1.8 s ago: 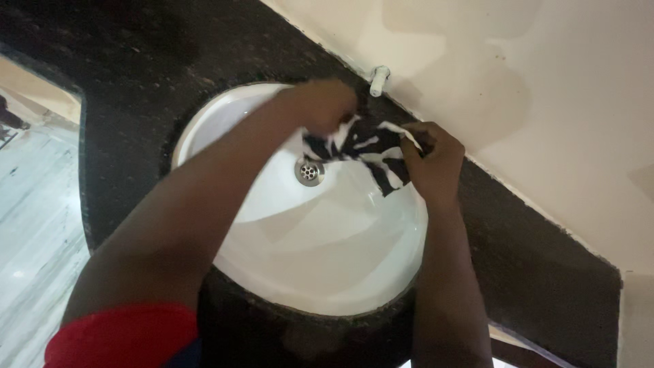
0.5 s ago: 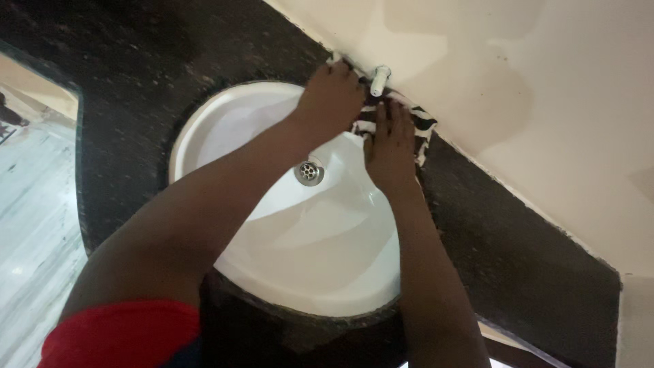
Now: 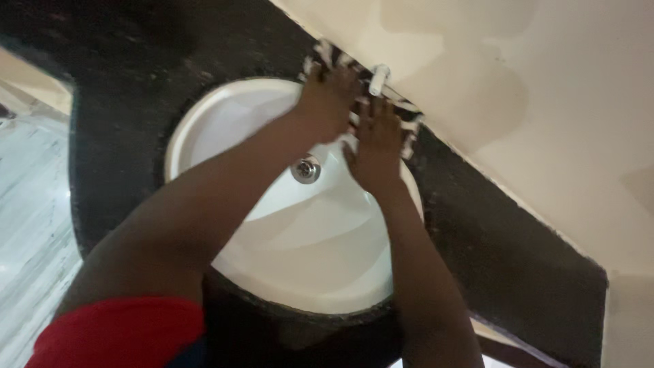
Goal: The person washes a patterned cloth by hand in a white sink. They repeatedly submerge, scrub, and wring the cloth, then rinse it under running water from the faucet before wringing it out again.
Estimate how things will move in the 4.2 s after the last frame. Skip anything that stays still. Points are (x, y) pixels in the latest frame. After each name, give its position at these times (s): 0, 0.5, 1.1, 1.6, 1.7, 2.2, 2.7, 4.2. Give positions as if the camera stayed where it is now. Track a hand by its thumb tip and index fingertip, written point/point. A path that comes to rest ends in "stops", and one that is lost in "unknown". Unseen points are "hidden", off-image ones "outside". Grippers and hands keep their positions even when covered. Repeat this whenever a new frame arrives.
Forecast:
black and white patterned cloth: (362, 99) (390, 123) (303, 83) (219, 97) (225, 96) (338, 120) (328, 173) (312, 178)
left hand: (349, 126)/(360, 78) (379, 158)/(394, 118) (300, 113)/(308, 74) (219, 154)/(225, 101) (220, 156)/(228, 100) (298, 176)/(329, 132) (316, 139)/(327, 154) (297, 187)/(292, 175)
right hand: (343, 143)/(365, 102) (376, 160)/(407, 124) (271, 146)/(292, 101) (199, 172)/(233, 102) (211, 167)/(241, 101) (334, 194)/(349, 147) (339, 202)/(337, 192) (310, 199)/(311, 189)

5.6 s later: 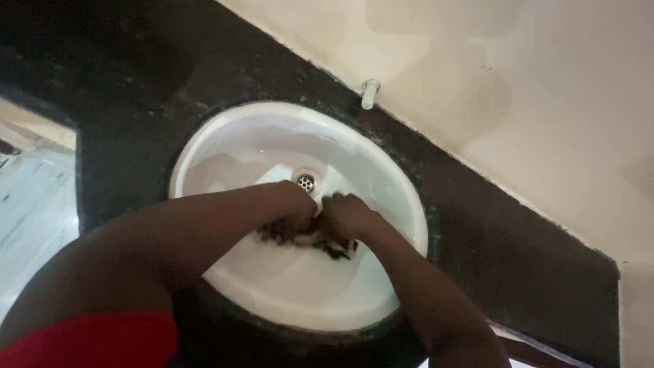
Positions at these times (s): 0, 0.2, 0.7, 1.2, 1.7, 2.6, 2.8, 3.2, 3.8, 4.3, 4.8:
black and white patterned cloth: (310, 237) (318, 180) (312, 261) (317, 179) (311, 254) (315, 236) (324, 196) (333, 183) (314, 304) outside (266, 361)
left hand: (290, 236)/(288, 234) (293, 181)/(292, 177) (294, 248)/(291, 248) (303, 173)/(297, 172) (292, 254)/(289, 249) (286, 235)/(294, 227) (297, 190)/(313, 180) (315, 191)/(339, 175) (269, 335)/(300, 313) outside/(247, 352) outside/(291, 340)
right hand: (331, 228)/(327, 211) (333, 196)/(337, 183) (345, 258)/(333, 251) (339, 184)/(337, 177) (332, 248)/(328, 248) (337, 233)/(337, 231) (337, 189)/(344, 193) (353, 185)/(354, 185) (345, 317)/(339, 299) outside (286, 367)/(309, 311)

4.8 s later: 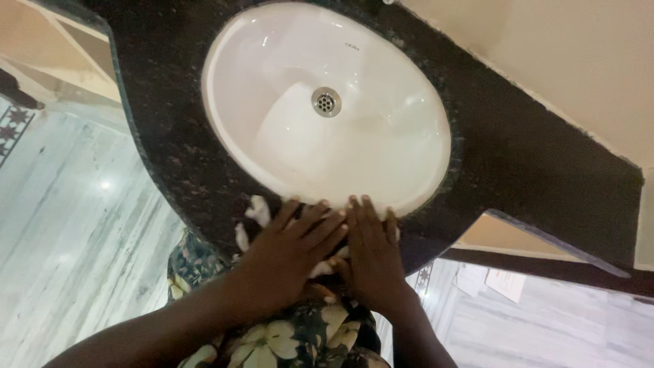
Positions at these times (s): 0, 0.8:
black and white patterned cloth: (319, 245) (413, 234)
left hand: (337, 300)/(341, 225) (434, 268)/(432, 206)
right hand: (334, 254)/(352, 205) (425, 232)/(437, 199)

